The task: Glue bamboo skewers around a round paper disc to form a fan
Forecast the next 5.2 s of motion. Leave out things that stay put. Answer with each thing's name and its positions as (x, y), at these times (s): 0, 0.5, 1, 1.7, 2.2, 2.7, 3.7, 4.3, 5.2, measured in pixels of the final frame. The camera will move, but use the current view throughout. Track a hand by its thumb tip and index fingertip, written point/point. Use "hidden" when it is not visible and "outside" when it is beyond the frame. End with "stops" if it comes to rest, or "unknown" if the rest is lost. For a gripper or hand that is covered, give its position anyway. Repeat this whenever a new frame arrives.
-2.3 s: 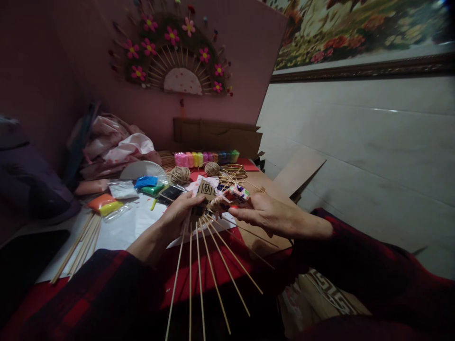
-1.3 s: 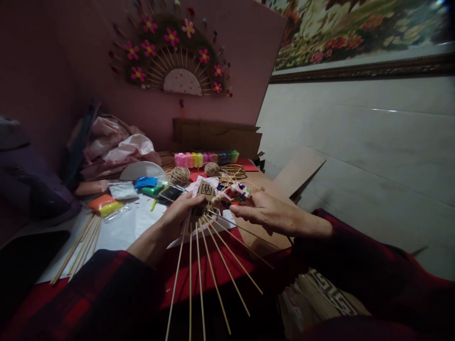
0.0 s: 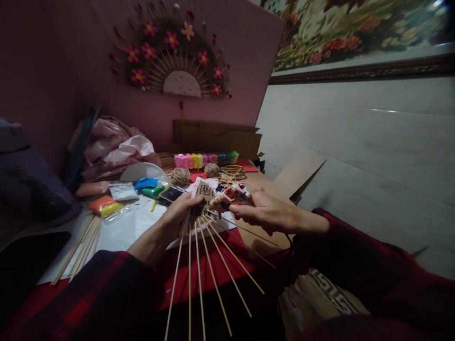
paper disc fan with bamboo skewer ribs: (202, 216) (201, 217) (202, 217) (202, 217) (201, 215) (201, 215) (199, 215) (199, 214) (187, 205)
floral hot glue gun: (237, 193) (235, 193) (236, 193) (239, 193) (241, 195) (242, 194) (241, 196) (252, 194) (256, 199)
left hand: (208, 198)/(213, 196) (208, 198)/(213, 196) (207, 198)/(213, 196) (208, 198)/(213, 195) (206, 197)/(211, 195) (206, 197)/(210, 195) (201, 197)/(212, 192) (200, 197)/(211, 193) (187, 188)/(198, 182)
right hand: (229, 207)/(240, 219) (228, 205)/(239, 217) (229, 205)/(240, 218) (232, 202)/(240, 215) (234, 207)/(245, 218) (235, 204)/(243, 216) (237, 203)/(230, 207) (249, 201)/(244, 205) (256, 205)/(259, 196)

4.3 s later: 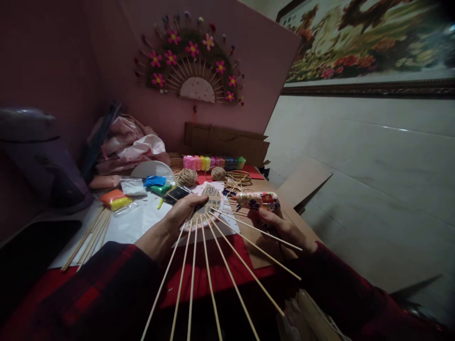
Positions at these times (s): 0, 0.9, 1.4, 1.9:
paper disc fan with bamboo skewer ribs: (206, 216) (195, 205) (185, 197) (181, 195)
floral hot glue gun: (262, 201) (262, 207) (268, 211) (268, 211)
left hand: (208, 199)/(218, 196) (197, 188)/(208, 184) (184, 180)/(194, 175) (179, 177)/(189, 172)
right hand: (258, 207)/(251, 211) (262, 212)/(265, 203) (223, 207)/(219, 209) unknown

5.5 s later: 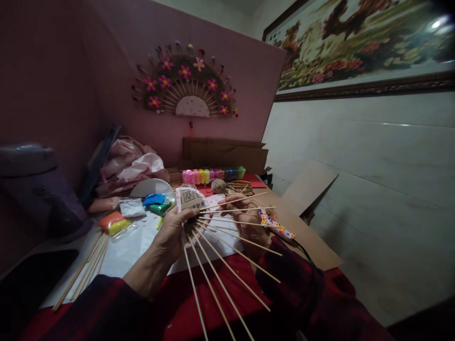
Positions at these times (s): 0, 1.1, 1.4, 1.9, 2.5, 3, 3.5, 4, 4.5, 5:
right hand: (224, 205)/(225, 202) (225, 204)/(224, 205) (225, 205)/(224, 206) (229, 201)/(228, 204) (228, 199)/(227, 204) (227, 202)/(226, 204) (223, 206)/(222, 208) (222, 208)/(221, 211) (227, 206)/(222, 203) (221, 214)/(219, 208)

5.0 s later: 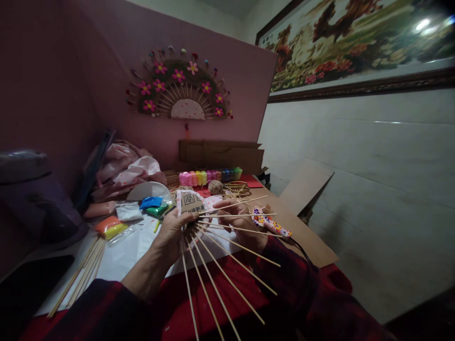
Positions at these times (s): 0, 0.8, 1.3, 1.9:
paper disc fan with bamboo skewer ribs: (196, 224) (187, 220) (184, 222) (183, 221)
bamboo skewer: (233, 205) (216, 197) stops
left hand: (200, 215)/(197, 204) (186, 211)/(184, 200) stops
right hand: (217, 214)/(215, 208) (207, 226)/(209, 232) (205, 228)/(204, 232) (205, 229)/(206, 236)

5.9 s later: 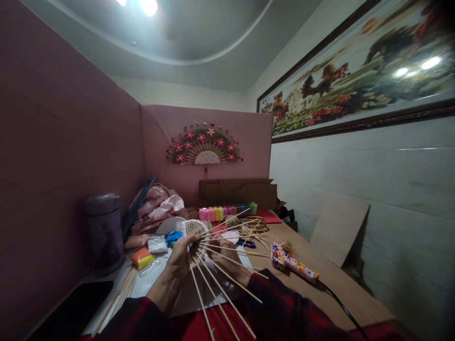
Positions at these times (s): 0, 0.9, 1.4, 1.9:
right hand: (205, 248)/(205, 248) (206, 248)/(206, 245) (207, 251)/(206, 246) (214, 253)/(211, 250)

